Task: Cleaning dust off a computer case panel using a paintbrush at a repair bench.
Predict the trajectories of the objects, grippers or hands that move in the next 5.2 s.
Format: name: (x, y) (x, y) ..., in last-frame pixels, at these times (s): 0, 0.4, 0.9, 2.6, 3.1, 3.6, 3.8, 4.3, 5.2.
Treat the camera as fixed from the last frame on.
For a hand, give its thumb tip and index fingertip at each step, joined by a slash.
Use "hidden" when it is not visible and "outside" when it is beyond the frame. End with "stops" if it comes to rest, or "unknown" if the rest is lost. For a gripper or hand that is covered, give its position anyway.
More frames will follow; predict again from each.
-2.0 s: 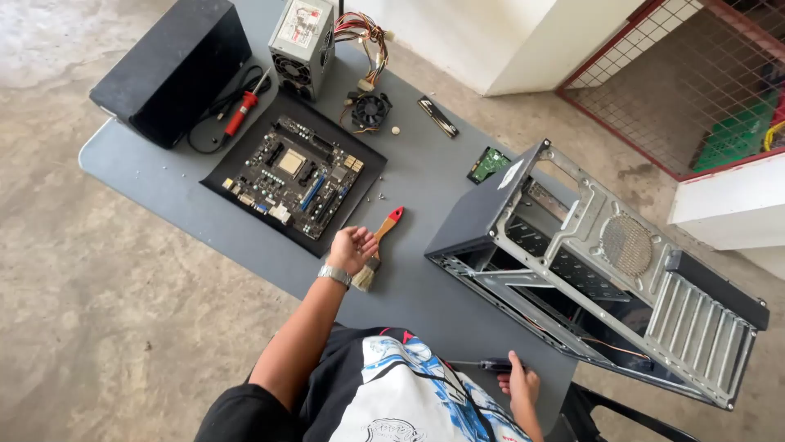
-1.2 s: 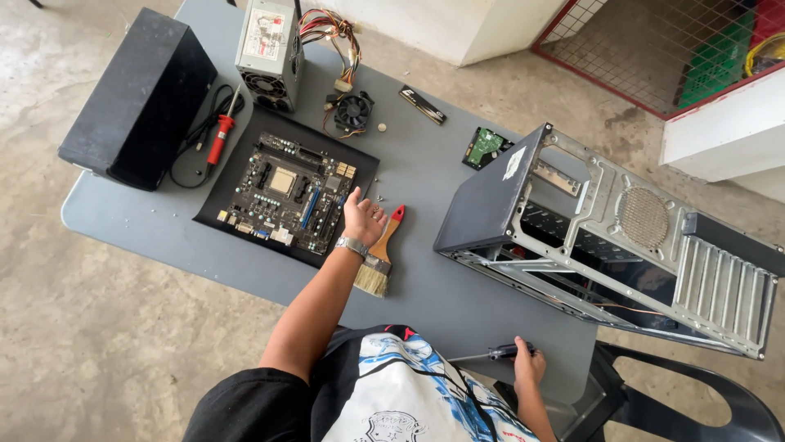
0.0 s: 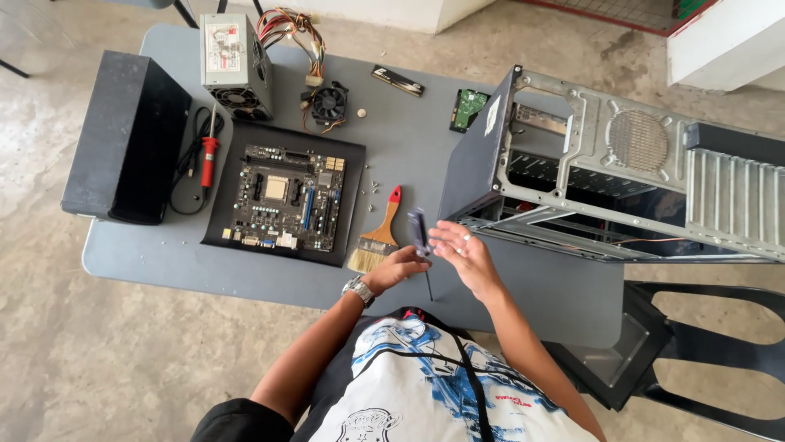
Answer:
screwdriver with dark handle: (423, 252) (401, 224) (420, 233) stops
open metal computer case: (611, 172) (611, 172) (623, 184) hidden hidden (753, 251) (697, 227) (647, 210) (649, 220)
black plastic case front panel: hidden hidden hidden (516, 226) (492, 288) stops
left hand: (434, 263)/(430, 258) (411, 227)/(406, 225) (417, 269)/(419, 265) (469, 288)/(477, 255) (436, 300)/(444, 290) (370, 291)/(379, 278) (321, 287)/(326, 273) (366, 286)/(362, 304) (370, 263)/(373, 277)
right hand: (438, 244)/(439, 224) (481, 255)/(474, 253) (649, 240)/(628, 193) unknown

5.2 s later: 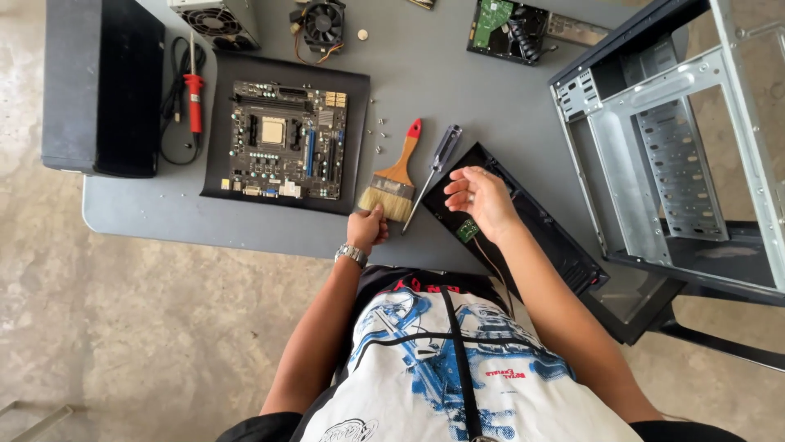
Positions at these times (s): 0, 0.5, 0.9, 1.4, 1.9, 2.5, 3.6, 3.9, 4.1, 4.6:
screwdriver with dark handle: (433, 174) (433, 174) (433, 174) (430, 172) (499, 102) (512, 95) stops
black plastic case front panel: (521, 227) (521, 227) (521, 227) (521, 227) (521, 227) (521, 227) (488, 234) (490, 235) (470, 233) (482, 226)
wooden paintbrush with red tip: (395, 176) (384, 165) (390, 168) (358, 215) (382, 224) (517, 227) (549, 227) (515, 188) (515, 206) (571, 235)
left hand: (380, 205)/(385, 220) (364, 209)/(366, 230) (356, 221)/(349, 253) (330, 258)/(325, 282) (343, 262)/(331, 287) (450, 234)/(437, 254) (424, 208)/(422, 195) (435, 173)/(433, 184) (439, 171)/(442, 140) (507, 160)/(497, 114)
right hand: (463, 171)/(450, 177) (412, 195)/(393, 213) (392, 246)/(396, 209) (387, 230)/(394, 223) (425, 116)/(440, 94) (596, 252)/(547, 210) (548, 217)/(543, 206) (516, 182)/(515, 149) (516, 199)/(513, 151) (573, 230)/(537, 175)

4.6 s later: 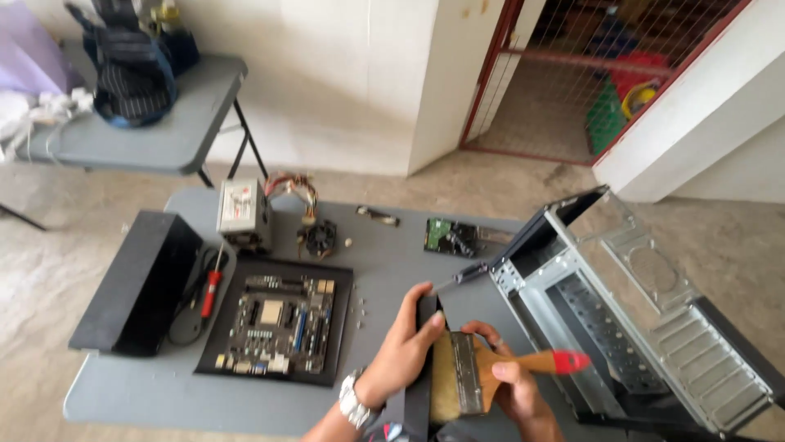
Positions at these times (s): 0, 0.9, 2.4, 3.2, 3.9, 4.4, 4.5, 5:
black plastic case front panel: (442, 381) (417, 373) (403, 359) (414, 364) (434, 353) (439, 358) stops
wooden paintbrush with red tip: (493, 371) (456, 336) (416, 402) (432, 389) (431, 406) (442, 397) (433, 397) (441, 401)
left hand: (438, 318)/(431, 291) (401, 315)/(401, 292) (410, 307)/(420, 277) (369, 283)/(393, 308) (403, 322)/(414, 304) (391, 311)/(412, 309) (388, 306)/(409, 307) (399, 314)/(408, 317)
right hand: (494, 367)/(466, 331) (453, 345)/(444, 319) (410, 414)/(390, 394) (425, 398)/(426, 353) (419, 401)/(413, 368) (425, 394)/(425, 361) (419, 398)/(411, 369) (433, 401)/(433, 374)

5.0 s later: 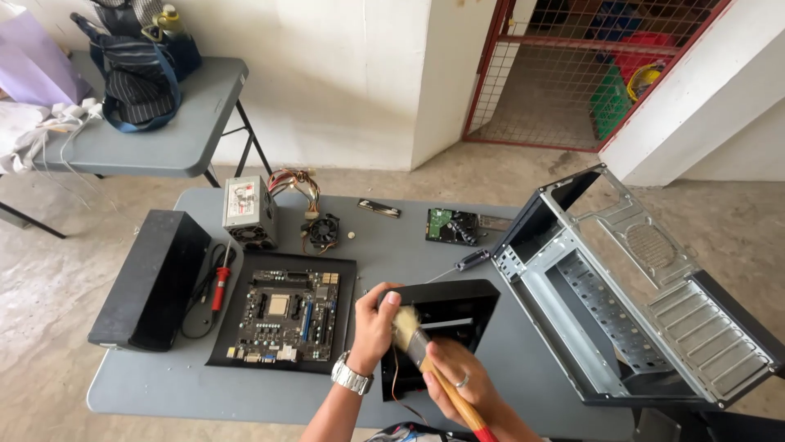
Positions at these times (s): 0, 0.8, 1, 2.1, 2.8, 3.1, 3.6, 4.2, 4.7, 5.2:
black plastic case front panel: (438, 334) (430, 328) (437, 333) (438, 334) (433, 333) (431, 332) (430, 328) (431, 328) (455, 331) (473, 375)
wooden paintbrush with red tip: (438, 371) (443, 367) (446, 368) (448, 380) (461, 360) (491, 351) (488, 359) (477, 341) (486, 332) (440, 357)
left hand: (396, 292)/(406, 296) (396, 284)/(394, 296) (407, 290)/(406, 301) (406, 296)/(408, 291) (406, 286)/(402, 294) (408, 286)/(400, 303) (403, 281)/(397, 291) (403, 279)/(403, 290) (384, 324)/(387, 317) (388, 353)/(392, 367)
right hand: (431, 373)/(428, 345) (440, 371)/(430, 339) (434, 374)/(430, 339) (435, 381)/(432, 346) (451, 363)/(450, 331) (483, 350)/(479, 326) (478, 359)/(481, 326) (471, 349)/(470, 310) (479, 325)/(486, 300) (435, 361)/(436, 338)

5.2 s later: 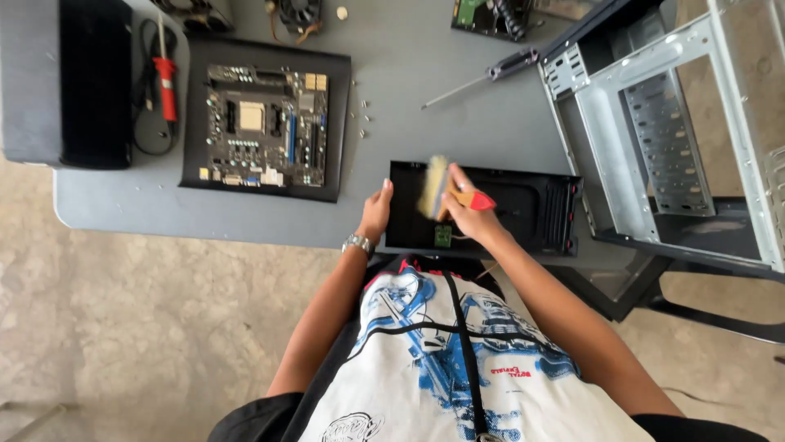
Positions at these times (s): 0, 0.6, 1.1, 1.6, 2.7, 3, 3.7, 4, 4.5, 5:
wooden paintbrush with red tip: (451, 193) (435, 182) (430, 173) (429, 195) (427, 203) (436, 209) (422, 219) (423, 222) (410, 219) (422, 228)
left hand: (389, 182)/(393, 194) (379, 179)/(388, 199) (386, 185)/(387, 200) (392, 173)/(396, 199) (393, 177)/(392, 200) (402, 173)/(397, 199) (401, 178)/(397, 206) (402, 175)/(397, 204) (399, 169)/(374, 198) (398, 169)/(376, 199)
right hand: (445, 197)/(448, 170) (419, 192)/(421, 165) (419, 176)/(417, 154) (420, 190)/(412, 171) (416, 213)/(418, 184) (426, 223)/(419, 210) (418, 233)/(412, 230) (421, 237)/(420, 234) (406, 230)/(395, 224) (421, 237)/(411, 235)

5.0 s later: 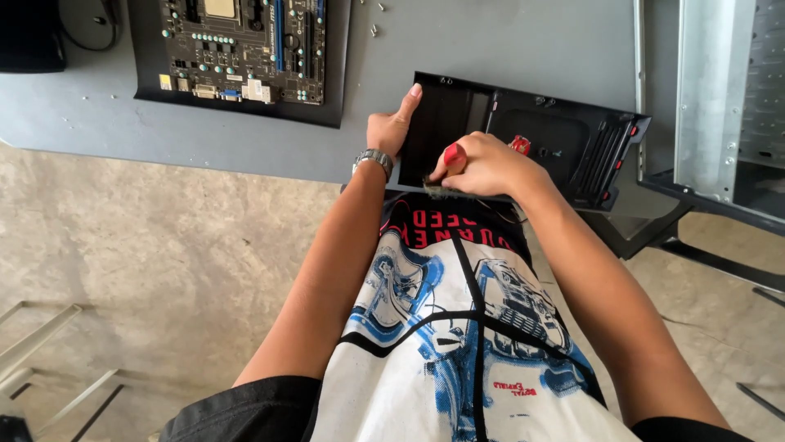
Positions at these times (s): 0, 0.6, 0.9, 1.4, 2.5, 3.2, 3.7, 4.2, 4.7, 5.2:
wooden paintbrush with red tip: (450, 172) (455, 101) (456, 101) (455, 140) (570, 139) (486, 121) (463, 116) (498, 137) (514, 128) (508, 142)
left hand: (422, 87)/(391, 127) (411, 83)/(401, 125) (414, 83)/(402, 128) (414, 82)/(410, 123) (426, 87)/(412, 112) (434, 144)/(443, 115) (436, 141)/(443, 114) stops
right hand: (447, 183)/(435, 179) (461, 106)/(454, 110) (461, 110)/(454, 108) (441, 137)/(439, 129) (575, 116)/(575, 120) (477, 123)/(471, 120) (477, 138)/(448, 102) (494, 130)/(494, 133) (501, 133)/(502, 129) (500, 140)/(495, 138)

